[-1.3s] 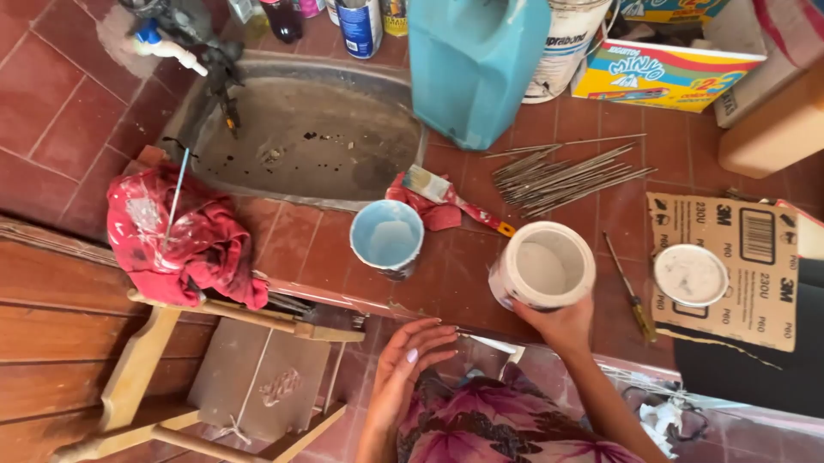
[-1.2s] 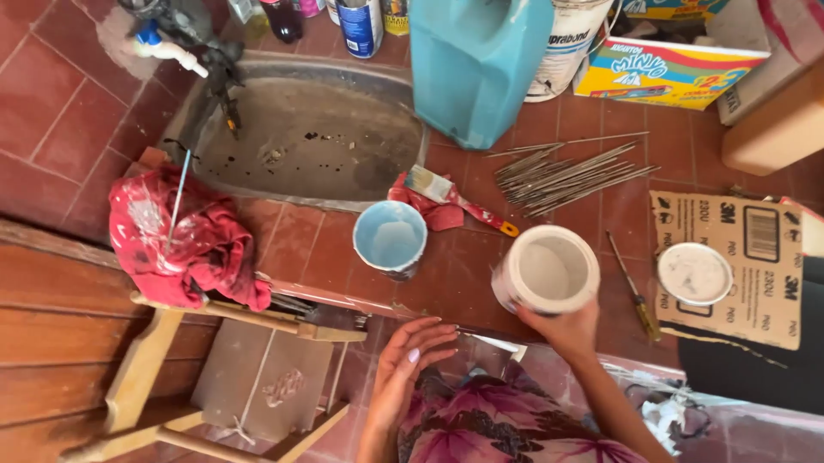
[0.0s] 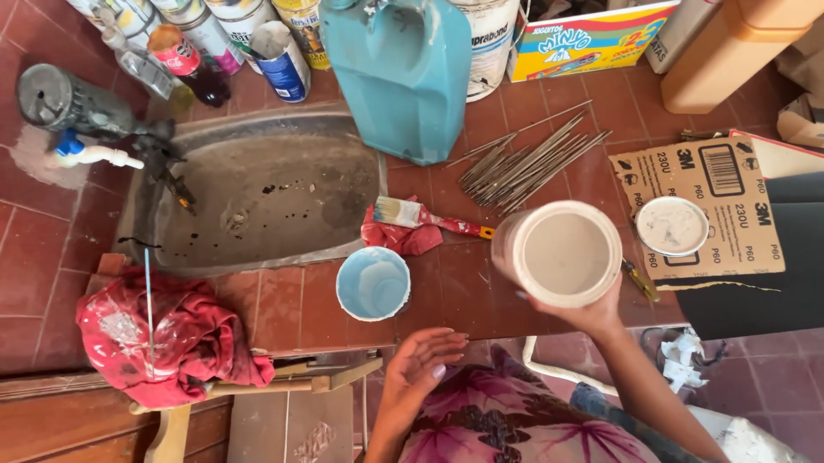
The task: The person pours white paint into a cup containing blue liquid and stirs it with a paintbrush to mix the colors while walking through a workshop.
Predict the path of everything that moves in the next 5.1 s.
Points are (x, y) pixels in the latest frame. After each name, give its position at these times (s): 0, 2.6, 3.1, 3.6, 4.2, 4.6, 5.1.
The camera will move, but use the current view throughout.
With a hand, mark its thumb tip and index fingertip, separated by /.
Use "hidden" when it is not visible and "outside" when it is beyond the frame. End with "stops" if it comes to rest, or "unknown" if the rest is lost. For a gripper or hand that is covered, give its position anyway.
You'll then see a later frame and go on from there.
white paint can: (559, 253) (575, 266) (564, 272) (557, 256) (526, 249) (464, 229) (433, 225)
cup with blue paint inside: (373, 284) (373, 284) (373, 284) (373, 284) (373, 284) (373, 284) (397, 296)
left hand: (444, 365)/(449, 334) (463, 378)/(460, 342) (463, 384)/(460, 348) (448, 390)/(443, 350) (398, 403)/(382, 362) (403, 337)/(338, 293) (409, 324)/(374, 278)
right hand: (596, 271)/(559, 252) (559, 314)/(603, 250) (594, 280)/(577, 253) (611, 249)/(567, 236) (533, 275)/(577, 194) (460, 268)/(503, 186) (437, 262)/(466, 198)

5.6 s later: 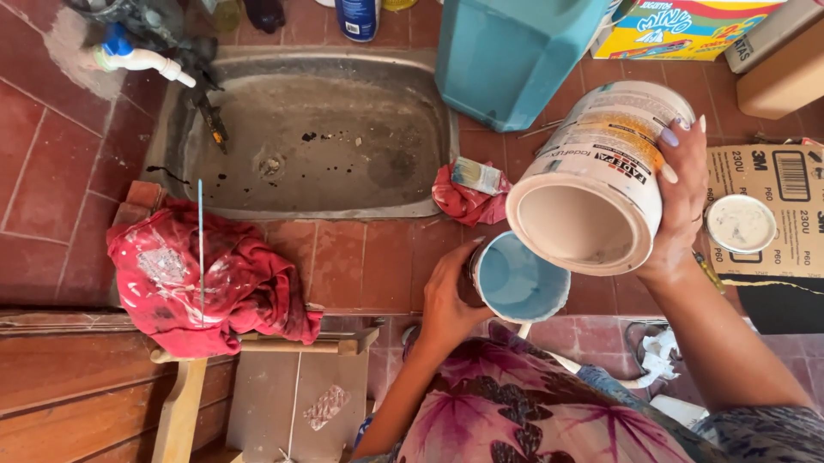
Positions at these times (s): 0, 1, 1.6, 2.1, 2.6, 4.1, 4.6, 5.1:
white paint can: (601, 177) (609, 165) (630, 160) (635, 143) (646, 166) (656, 161) (686, 143) (684, 148)
cup with blue paint inside: (518, 277) (525, 268) (522, 266) (528, 266) (528, 263) (537, 268) stops
left hand: (511, 303)/(476, 243) (519, 297)/(486, 239) (517, 295)/(483, 237) (521, 295)/(488, 237) (521, 294)/(490, 236) (530, 299)/(499, 241) stops
right hand: (613, 207)/(663, 173) (627, 193)/(681, 159) (645, 200)/(701, 158) (649, 183)/(711, 142) (666, 200)/(729, 166) (673, 193)/(734, 159) (709, 173)/(785, 148) (704, 168)/(789, 151)

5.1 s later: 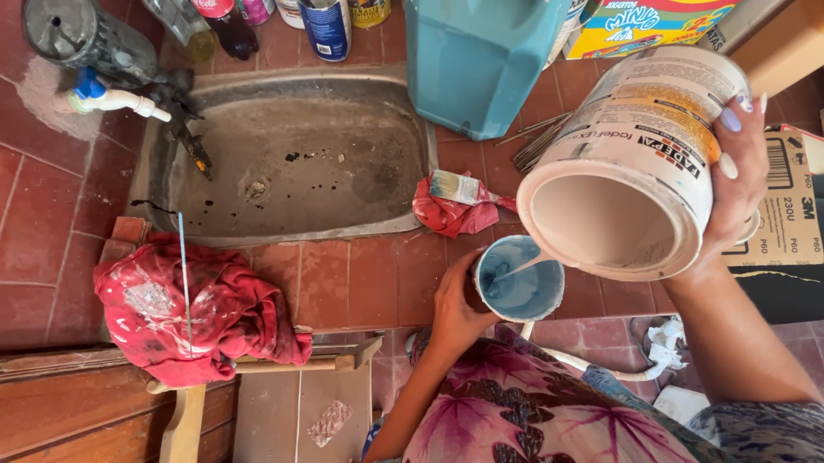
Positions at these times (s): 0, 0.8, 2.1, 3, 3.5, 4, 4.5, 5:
white paint can: (631, 162) (637, 160) (641, 153) (637, 171) (629, 150) (623, 131) (593, 134) (564, 169)
cup with blue paint inside: (516, 278) (514, 277) (505, 281) (502, 285) (492, 287) (477, 280) (471, 275) (469, 268)
left hand: (516, 309)/(480, 251) (514, 309)/(479, 251) (506, 310)/(469, 254) (496, 312)/(464, 259) (490, 309)/(455, 255) (475, 306)/(436, 254) (469, 305)/(435, 254) (469, 301)/(432, 254)
right hand: (654, 179)/(726, 164) (659, 174)/(732, 162) (652, 175)/(733, 168) (647, 187)/(729, 191) unknown

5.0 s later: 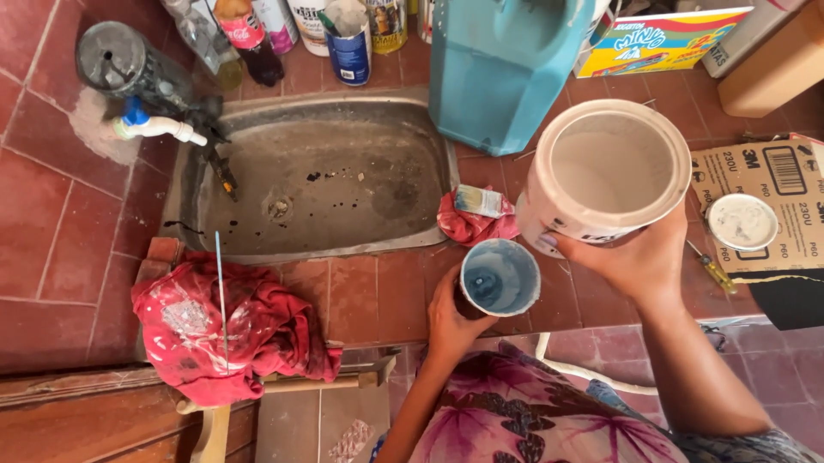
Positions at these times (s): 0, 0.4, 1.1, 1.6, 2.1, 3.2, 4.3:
white paint can: (603, 177) (625, 183) (603, 179) (418, 200) (383, 223) (446, 239) (434, 227)
red-handled paintbrush: (494, 203) (494, 203) (494, 203) (494, 203) (523, 176) (593, 194) (610, 249)
left hand: (499, 311)/(461, 265) (506, 319)/(440, 258) (576, 287)/(508, 129) (472, 270)/(322, 191) (423, 273)/(288, 231) (459, 287)/(371, 234) (457, 262)/(384, 238)
right hand: (560, 232)/(641, 148) (591, 241)/(651, 148) (661, 242)/(590, 117) (526, 194)/(529, 174) (550, 197)/(543, 185) (637, 214)/(638, 194) (662, 271)/(655, 251)

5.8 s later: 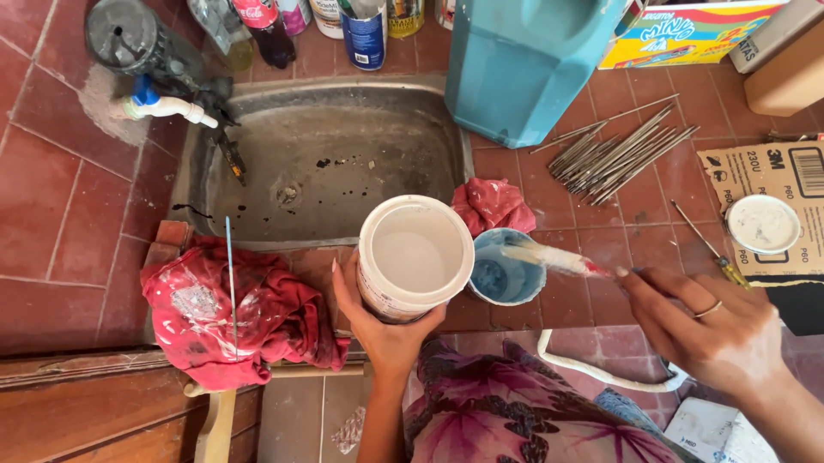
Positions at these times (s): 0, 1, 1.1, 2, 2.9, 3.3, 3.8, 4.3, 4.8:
white paint can: (413, 257) (420, 270) (417, 266) (414, 248) (424, 236) (432, 232) (439, 224) stops
red-handled paintbrush: (582, 265) (566, 213) (559, 201) (515, 207) (519, 203) (517, 202) (514, 202) (515, 200) (532, 198)
left hand: (440, 299)/(333, 267) (442, 313)/(357, 278) (436, 304)/(358, 272) (422, 273)/(397, 245) (418, 251)/(433, 236) (419, 243)/(446, 232) (426, 237)/(454, 223) (431, 236)/(461, 224) (425, 236)/(460, 227)
right hand: (635, 285)/(623, 280) (579, 260)/(583, 231) (573, 241)/(576, 215) (524, 236)/(533, 213) (525, 232)/(536, 209) (524, 230)/(534, 207) (522, 228)/(532, 205) (522, 226)/(531, 203) (539, 226)/(551, 206)

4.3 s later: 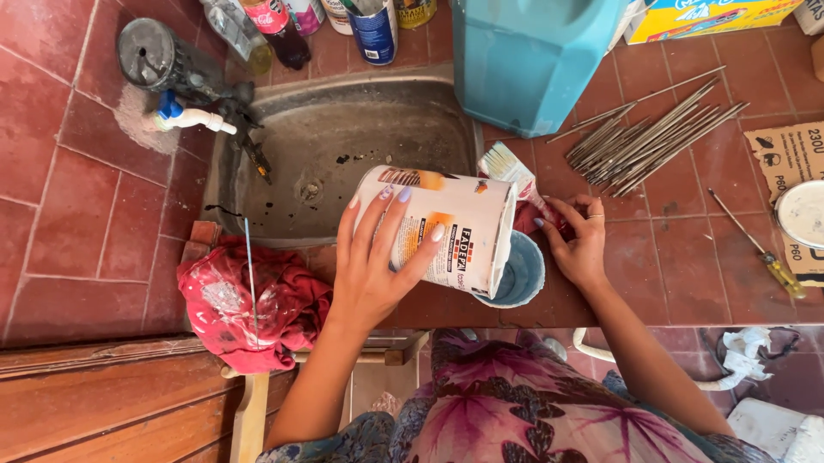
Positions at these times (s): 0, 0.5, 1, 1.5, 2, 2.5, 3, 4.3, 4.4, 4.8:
red-handled paintbrush: (530, 193) (548, 191) (583, 198) (610, 228) (622, 249) stops
left hand: (423, 239)/(447, 230) (416, 240)/(444, 233) (417, 239)/(444, 237) (425, 232)/(430, 232) (432, 226)/(436, 229) (434, 227)/(437, 227) (450, 252)/(418, 223) (429, 238)/(432, 236) (433, 237)/(435, 236) (439, 239)/(440, 235)
right hand: (539, 219)/(548, 196) (556, 220)/(568, 199) (583, 228)/(605, 206) (614, 253)/(636, 237) (635, 274)/(649, 258) (633, 277)/(650, 261) (637, 281)/(655, 265) (644, 279)/(654, 264) stops

